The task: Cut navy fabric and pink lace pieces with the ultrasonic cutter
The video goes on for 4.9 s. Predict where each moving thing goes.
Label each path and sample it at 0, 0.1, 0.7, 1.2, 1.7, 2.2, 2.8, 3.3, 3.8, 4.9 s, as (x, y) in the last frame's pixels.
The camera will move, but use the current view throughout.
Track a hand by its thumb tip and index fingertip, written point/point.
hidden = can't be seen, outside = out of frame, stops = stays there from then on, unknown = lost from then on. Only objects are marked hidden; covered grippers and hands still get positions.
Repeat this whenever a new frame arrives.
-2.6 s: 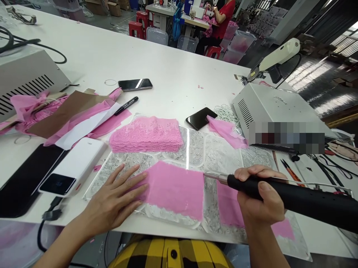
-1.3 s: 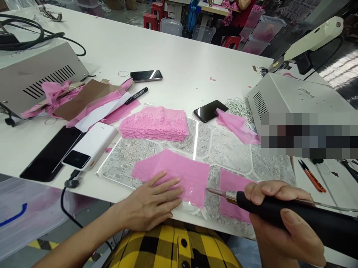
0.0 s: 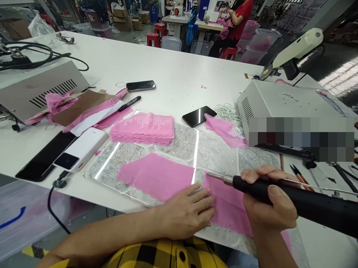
black ultrasonic cutter handpiece: (294, 199) (294, 200) (293, 198) (288, 204) (291, 212) (292, 223) (304, 242) (340, 230) (341, 227) outside
left hand: (214, 224)/(215, 210) (214, 225)/(215, 210) (214, 225)/(215, 210) (207, 238)/(209, 223) (207, 243)/(208, 226) (207, 245)/(207, 229) (206, 253)/(207, 236) (213, 205)/(215, 187) (212, 202)/(215, 184) (210, 198)/(215, 182)
right hand: (267, 187)/(270, 178) (266, 187)/(269, 179) (261, 185)/(265, 179) (272, 197)/(271, 186) (273, 201)/(271, 192) (274, 212)/(272, 203) (284, 232)/(277, 222) (326, 223)/(331, 211) (306, 208)/(311, 201) outside

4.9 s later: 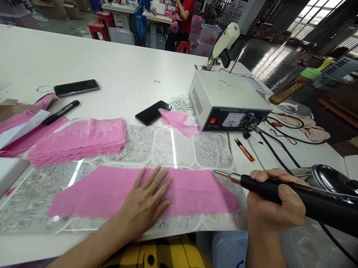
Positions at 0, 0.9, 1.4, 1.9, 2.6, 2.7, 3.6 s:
black ultrasonic cutter handpiece: (294, 197) (312, 212) (323, 211) (342, 231) outside outside outside
right hand: (276, 189)/(279, 181) (292, 202)/(294, 193) (287, 197)/(288, 190) (307, 213)/(307, 203) (330, 230)/(330, 217) (323, 224)/(322, 212) (336, 231)/(335, 219)

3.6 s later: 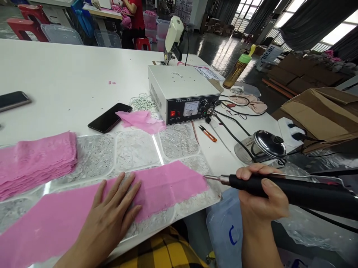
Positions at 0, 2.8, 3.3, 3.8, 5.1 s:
pink lace piece: (98, 208) (79, 231) (53, 248) (57, 240) (69, 224)
left hand: (137, 205)/(143, 182) outside/(10, 254) outside outside (69, 264)/(71, 256)
right hand: (262, 182)/(261, 174) (147, 248)/(148, 227) (102, 254)/(95, 247) (72, 267)/(71, 265) (78, 250)/(88, 252)

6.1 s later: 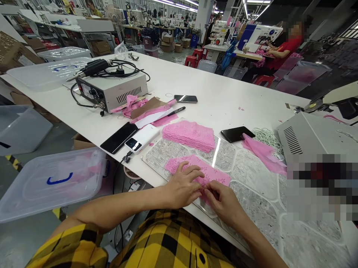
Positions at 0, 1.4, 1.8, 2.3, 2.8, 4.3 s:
pink lace piece: (204, 173) (202, 169) (194, 126) hidden hidden hidden
stack of pink lace pieces: (189, 136) (189, 136) (189, 136) (189, 136) (189, 135) (195, 154)
left hand: (202, 192)/(199, 192) (181, 154)/(178, 156) (179, 119)/(177, 120) (175, 142)/(177, 140) (180, 138)/(183, 137) (184, 158)/(181, 161)
right hand: (205, 189)/(203, 194) (227, 166)/(227, 173) (211, 121)/(213, 125) (202, 121)/(203, 118) (195, 132)/(197, 130) (211, 175)/(202, 170)

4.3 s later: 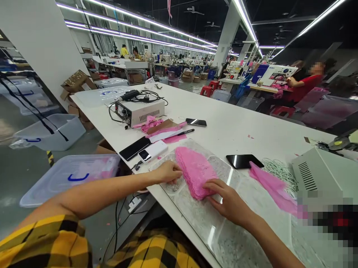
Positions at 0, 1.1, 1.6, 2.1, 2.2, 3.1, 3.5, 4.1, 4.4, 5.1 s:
left hand: (186, 174)/(183, 177) (202, 184)/(203, 188) (201, 175)/(202, 178) (203, 182)/(203, 182) (203, 183)/(201, 182) (202, 179)/(200, 179) stops
right hand: (209, 194)/(202, 188) (210, 190)/(207, 188) (203, 194)/(199, 195) (208, 179)/(207, 182) (208, 177)/(208, 178) (197, 199)/(200, 198) (201, 196)/(201, 197) (201, 192)/(198, 192) (200, 191)/(198, 192) (203, 182)/(206, 187)

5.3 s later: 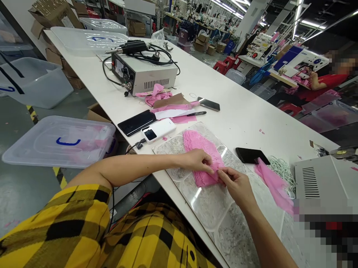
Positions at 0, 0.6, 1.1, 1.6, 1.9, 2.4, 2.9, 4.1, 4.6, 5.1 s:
left hand: (214, 174)/(205, 171) (211, 170)/(206, 170) (210, 171)/(204, 169) (211, 172)/(204, 169) (210, 171)/(206, 169) (210, 169)/(204, 168) (208, 167)/(204, 167) (210, 170)/(205, 170) stops
right hand: (218, 169)/(217, 173) (209, 178)/(209, 182) (218, 172)/(218, 174) (205, 181)/(204, 184) (206, 180)/(206, 183) (215, 172)/(216, 179) (217, 170)/(218, 180) (212, 180)/(209, 182) (215, 177)/(212, 179) (207, 178)/(205, 181)

